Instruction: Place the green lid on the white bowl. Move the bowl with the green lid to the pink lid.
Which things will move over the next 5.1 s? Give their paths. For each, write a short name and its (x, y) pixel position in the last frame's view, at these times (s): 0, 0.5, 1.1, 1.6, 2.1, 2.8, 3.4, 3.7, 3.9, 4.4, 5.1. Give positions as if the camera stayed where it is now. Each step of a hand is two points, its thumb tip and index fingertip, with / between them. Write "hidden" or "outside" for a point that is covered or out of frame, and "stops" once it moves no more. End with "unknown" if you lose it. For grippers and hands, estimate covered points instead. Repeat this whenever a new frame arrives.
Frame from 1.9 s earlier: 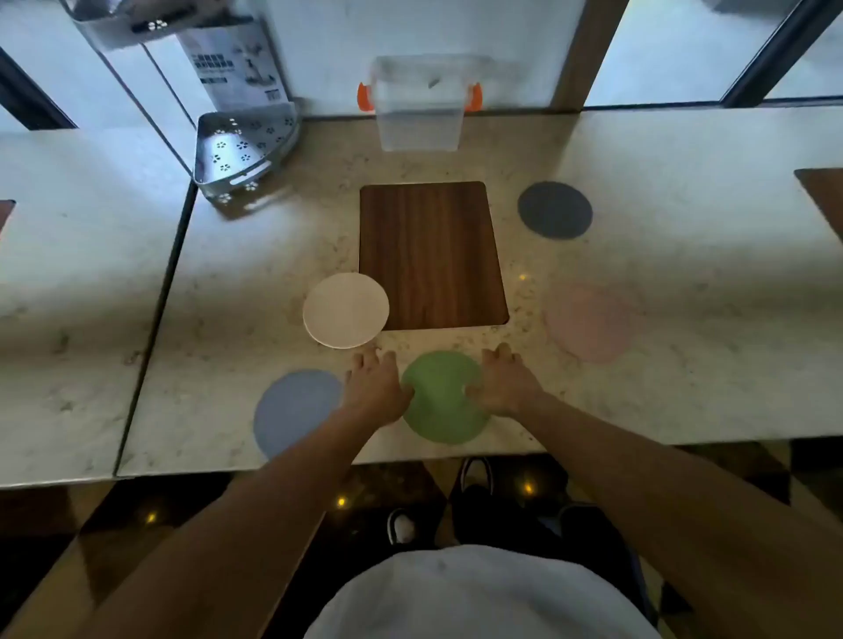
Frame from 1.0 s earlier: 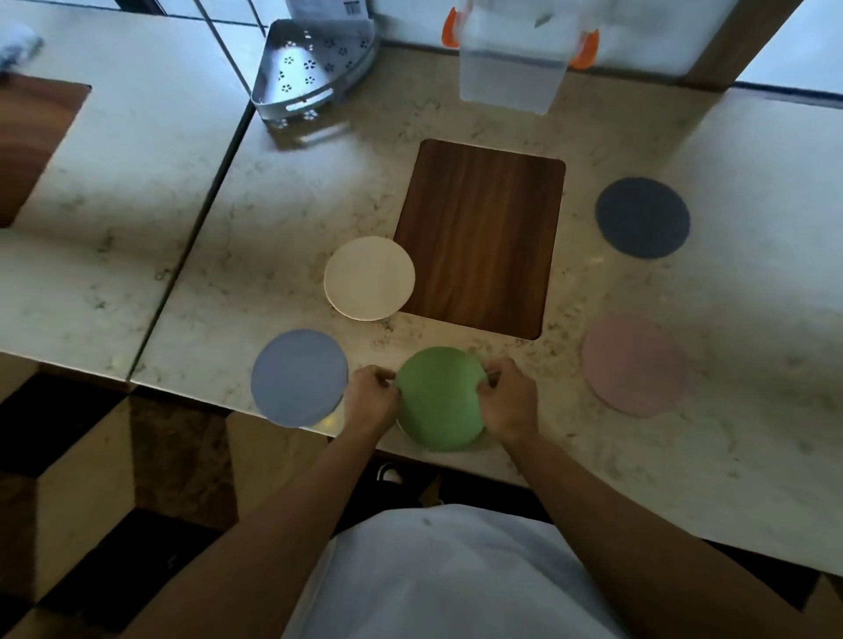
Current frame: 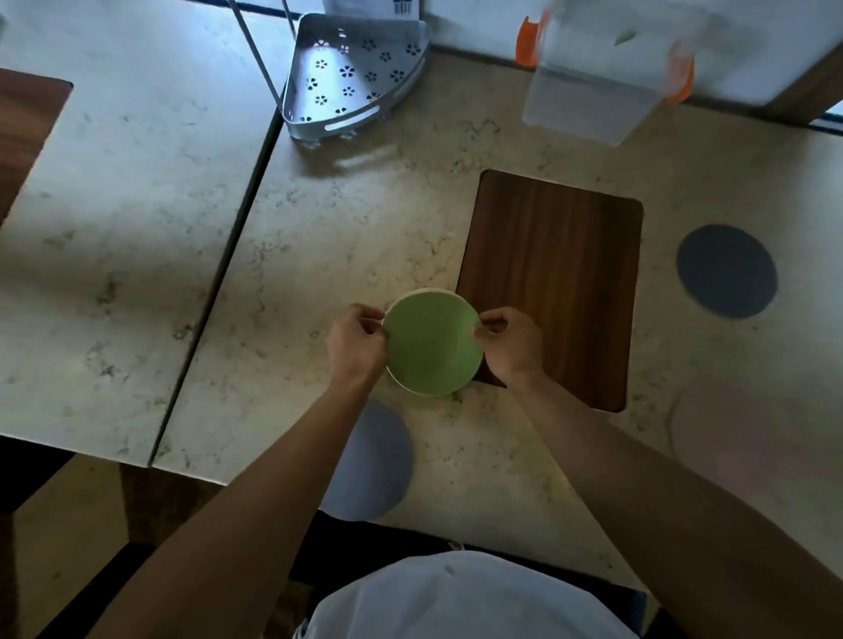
green round silicone lid: (432, 343) (431, 336) (432, 338) (430, 338) (367, 418) (354, 460) (355, 462) (357, 464) (357, 460) (437, 403) (727, 429)
left hand: (380, 330)/(384, 319) (379, 323)/(384, 313) (385, 329)/(386, 325) (382, 330)/(380, 319) (318, 425)/(314, 414) (309, 469)/(302, 462) (303, 475)/(307, 486) (302, 478)/(305, 481) (309, 464)/(305, 464) (396, 396)/(399, 386) (679, 397)/(678, 387)
right hand: (476, 325)/(481, 318) (476, 322)/(480, 316) (477, 322)/(480, 325) (471, 324)/(476, 319) (409, 392)/(413, 385) (394, 432)/(399, 420) (404, 431)/(409, 439) (406, 440)/(404, 450) (401, 438)/(403, 445) (488, 394)/(490, 386) (777, 445)/(784, 444)

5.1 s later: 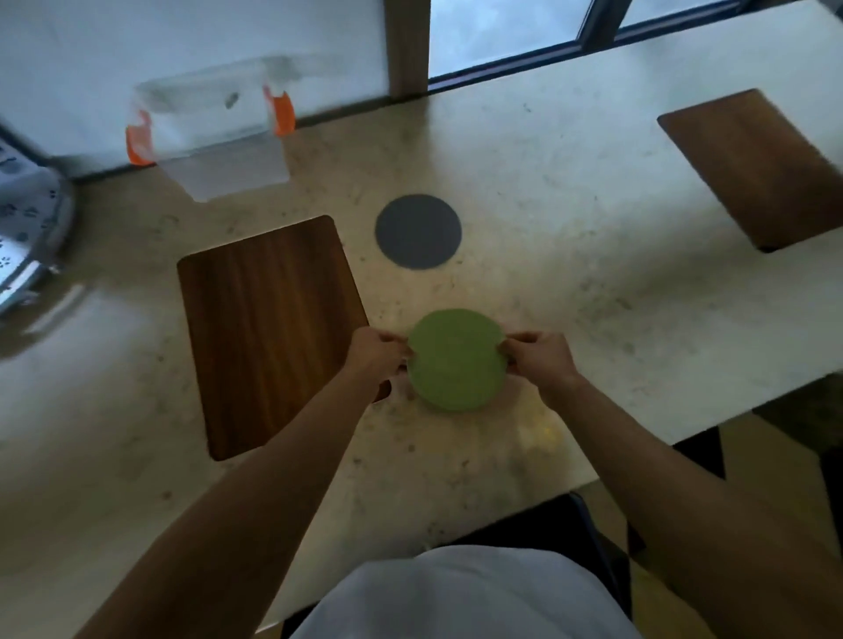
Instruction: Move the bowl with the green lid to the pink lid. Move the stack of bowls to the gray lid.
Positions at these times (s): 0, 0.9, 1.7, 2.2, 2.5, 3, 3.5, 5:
green round silicone lid: (456, 360) (477, 358) (481, 361) (481, 364) (481, 363) (456, 305) (424, 232) (422, 227)
left hand: (409, 357)/(408, 350) (436, 353)/(436, 355) (434, 357)/(429, 360) (437, 360)/(431, 366) (441, 353)/(439, 352) (416, 302)/(420, 297) (385, 227)/(383, 220) (384, 216)/(383, 212)
right hand: (500, 347)/(500, 344) (522, 347)/(524, 346) (522, 351)/(523, 357) (520, 357)/(521, 366) (520, 352)/(520, 355) (494, 293)/(498, 289) (459, 222)/(460, 219) (459, 216)/(462, 216)

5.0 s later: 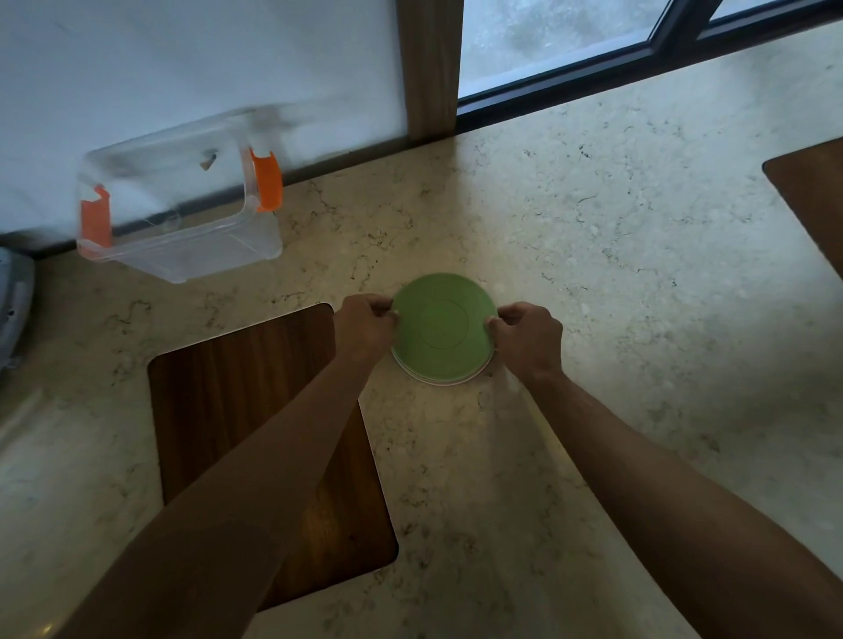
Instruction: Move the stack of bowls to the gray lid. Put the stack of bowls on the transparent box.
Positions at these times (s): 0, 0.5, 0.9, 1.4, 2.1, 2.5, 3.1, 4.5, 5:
green round silicone lid: (443, 327) (443, 327) (444, 329) (433, 345) (320, 405) (193, 441) (50, 299) (151, 165) (156, 167)
left hand: (395, 312)/(394, 302) (397, 321)/(392, 322) (408, 318)/(399, 323) (397, 333)/(396, 332) (268, 383)/(264, 384) (126, 419)/(131, 417) (2, 312)/outside (114, 189)/(115, 176) (111, 183)/(114, 170)
right hand: (492, 316)/(495, 312) (491, 324)/(495, 342) (490, 330)/(490, 343) (481, 346)/(478, 351) (376, 365)/(377, 370) (269, 369)/(271, 380) (161, 236)/(163, 237) (209, 142)/(205, 134) (213, 144)/(215, 136)

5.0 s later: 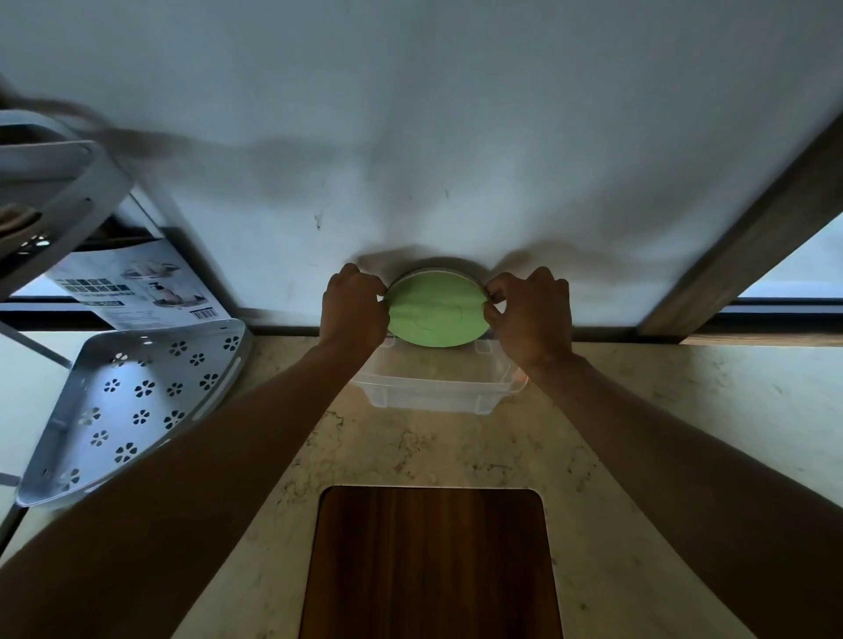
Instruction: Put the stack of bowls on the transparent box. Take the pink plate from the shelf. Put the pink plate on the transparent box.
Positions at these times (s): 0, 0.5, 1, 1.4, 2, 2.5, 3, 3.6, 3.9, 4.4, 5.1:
pink lettered plates with hanging loops: (16, 221) (16, 221) (16, 221) (16, 221) (16, 221) (23, 261) outside (260, 353) (361, 376) (422, 324) (438, 311)
left hand: (377, 303)/(383, 292) (381, 296)/(376, 285) (319, 313)/(301, 278) (35, 358)/(22, 310) outside outside outside outside (97, 457)/(124, 404) (302, 328)/(293, 327) (377, 302)/(372, 296)
right hand: (490, 300)/(492, 292) (485, 300)/(494, 284) (383, 318)/(406, 278) (187, 346)/(234, 300) outside outside outside (25, 461)/outside (389, 427)/(381, 393) (513, 298)/(515, 286) (484, 290)/(484, 282)

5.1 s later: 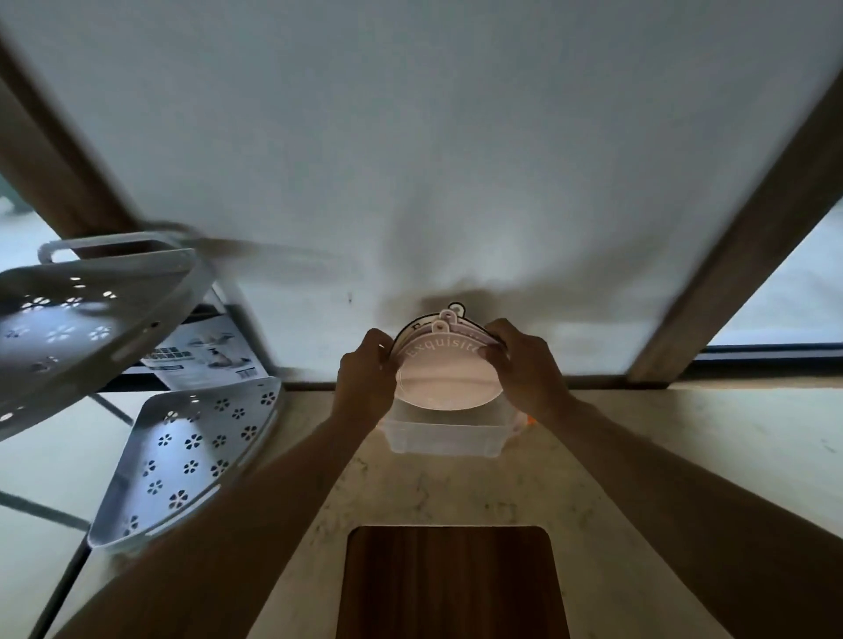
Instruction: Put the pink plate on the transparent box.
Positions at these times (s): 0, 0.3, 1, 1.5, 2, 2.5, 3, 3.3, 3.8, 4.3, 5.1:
left hand: (398, 359)/(393, 354) (401, 369)/(401, 354) (424, 370)/(418, 353) (430, 355)/(430, 351) (435, 342)/(435, 335) (438, 340)/(435, 333) (444, 338)/(449, 323) (447, 339)/(451, 324) (450, 322)/(451, 310) (412, 347)/(407, 345) (410, 347)/(409, 337)

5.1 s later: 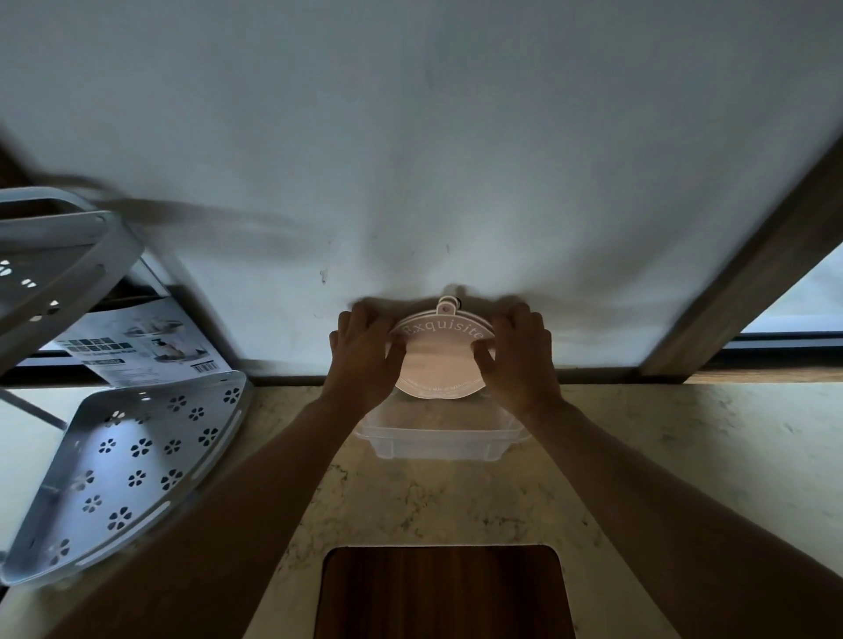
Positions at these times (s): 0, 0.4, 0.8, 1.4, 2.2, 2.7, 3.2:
pink lettered plates with hanging loops: (441, 356) (433, 348) (435, 378) (435, 384) (440, 357) stops
left hand: (397, 338)/(395, 326) (385, 325)/(384, 324) (394, 363)/(390, 342) (396, 360)/(397, 350) (395, 341)/(391, 334) (398, 342)/(395, 330) (402, 337)/(393, 317)
right hand: (481, 348)/(493, 331) (472, 337)/(480, 324) (474, 362)/(475, 343) (474, 366)/(473, 347) (478, 344)/(482, 334) (479, 346)/(487, 334) (471, 345)/(484, 316)

